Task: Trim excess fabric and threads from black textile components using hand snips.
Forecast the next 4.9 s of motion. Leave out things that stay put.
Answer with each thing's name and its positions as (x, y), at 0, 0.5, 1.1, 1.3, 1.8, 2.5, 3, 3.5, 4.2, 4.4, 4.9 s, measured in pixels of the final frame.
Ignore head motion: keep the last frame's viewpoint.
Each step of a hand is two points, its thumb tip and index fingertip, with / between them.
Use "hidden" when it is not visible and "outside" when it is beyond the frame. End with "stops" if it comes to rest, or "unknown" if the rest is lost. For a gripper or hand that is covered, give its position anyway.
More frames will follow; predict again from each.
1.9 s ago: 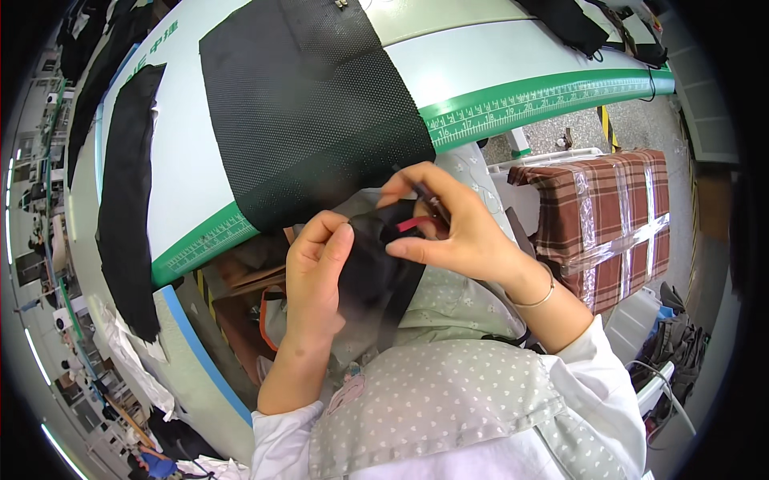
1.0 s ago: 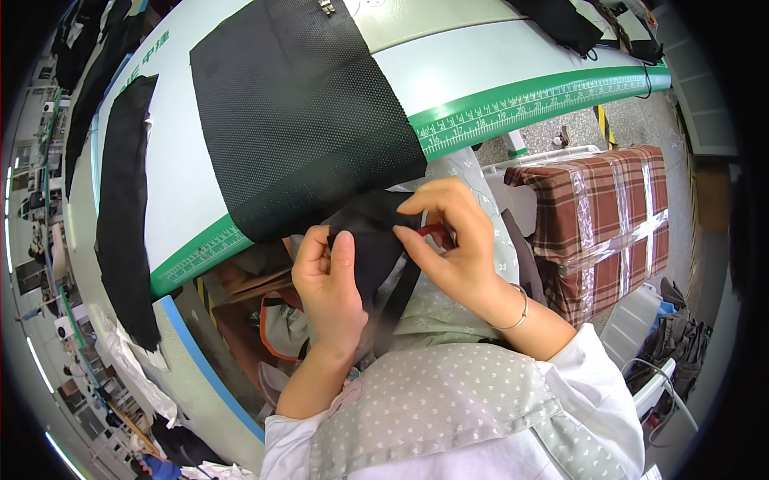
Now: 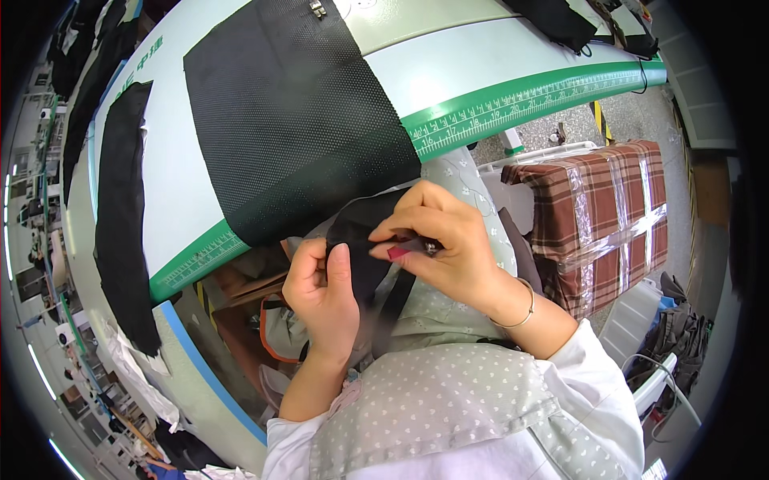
black fabric piece: (363, 240) (365, 245) (345, 255) (350, 254) (351, 247) (368, 258) (366, 245) (385, 237) (375, 253) (368, 248) (367, 248)
red-handled thread snips: (413, 250) (392, 271) (412, 210) (417, 209) (410, 223) (415, 202) (436, 239) (438, 236) (439, 232) (411, 246) (421, 233)
left hand: (338, 242)/(340, 251) (340, 231)/(344, 241) (295, 205)/(312, 211) (337, 235)/(335, 209) (358, 244)/(348, 225) (338, 233)/(339, 219) (341, 269)/(340, 254) (354, 254)/(373, 235) (343, 262)/(352, 240) (354, 261)/(361, 239) (359, 262)/(365, 238)
right hand: (389, 252)/(385, 227) (390, 262)/(382, 256) (379, 248)/(382, 225) (378, 235)/(386, 231) (380, 239)/(389, 226) (393, 219)/(395, 206) (414, 256)/(408, 229) (411, 315)/(389, 302) (407, 245)/(413, 225) (396, 259)/(400, 226) (401, 255)/(405, 217)

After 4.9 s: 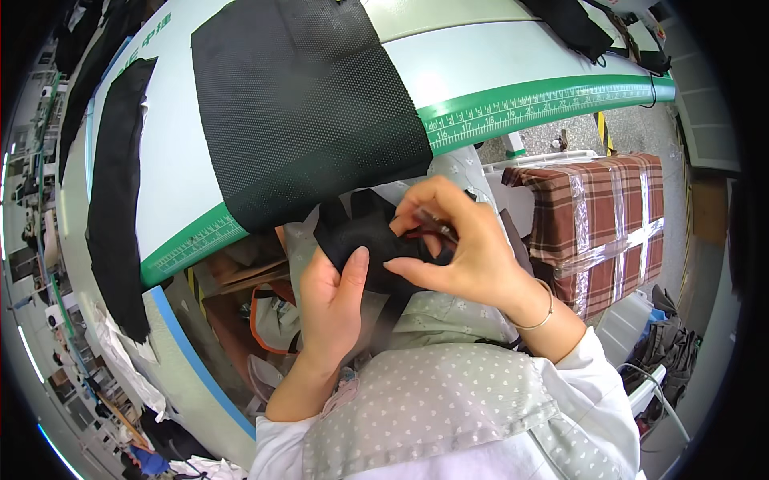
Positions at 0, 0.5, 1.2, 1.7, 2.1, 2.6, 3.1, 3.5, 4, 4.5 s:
black fabric piece: (373, 240) (376, 238) (381, 240) (384, 242) (386, 244) (365, 272) (399, 225) (426, 259) (393, 251) (369, 232)
red-handled thread snips: (430, 228) (445, 268) (457, 224) (451, 245) (444, 250) (473, 224) (456, 254) (500, 191) (447, 204) (463, 185)
left hand: (363, 254)/(371, 230) (363, 251)/(370, 224) (378, 253)/(384, 232) (371, 249)/(379, 231) (372, 245)/(382, 232) (341, 284)/(356, 273) (373, 262)/(383, 231) (396, 270)/(403, 242) (402, 272)/(400, 244) (368, 233)/(376, 236)
right hand: (408, 249)/(415, 210) (415, 256)/(411, 235) (416, 243)/(426, 242) (415, 270)/(424, 232) (426, 248)/(426, 232) (480, 222)/(478, 216) (421, 253)/(421, 223) (461, 213)/(441, 213) (421, 243)/(415, 220) (425, 189)/(426, 171)

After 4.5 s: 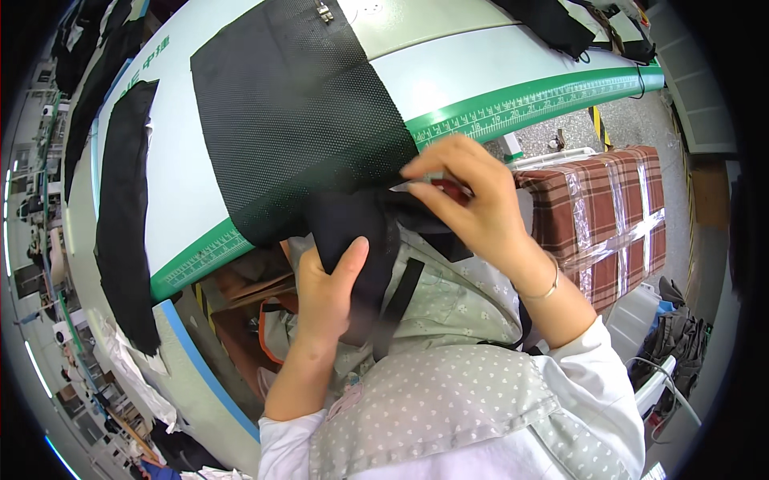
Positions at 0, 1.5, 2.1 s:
black fabric piece: (367, 240) (364, 228) (321, 184)
red-handled thread snips: (452, 190) (428, 246) (434, 264)
left hand: (365, 241)/(373, 243) (375, 231)/(373, 219) (285, 153)/(282, 146)
right hand: (416, 196)/(415, 179) (398, 239)/(410, 230) (406, 272)/(412, 257)

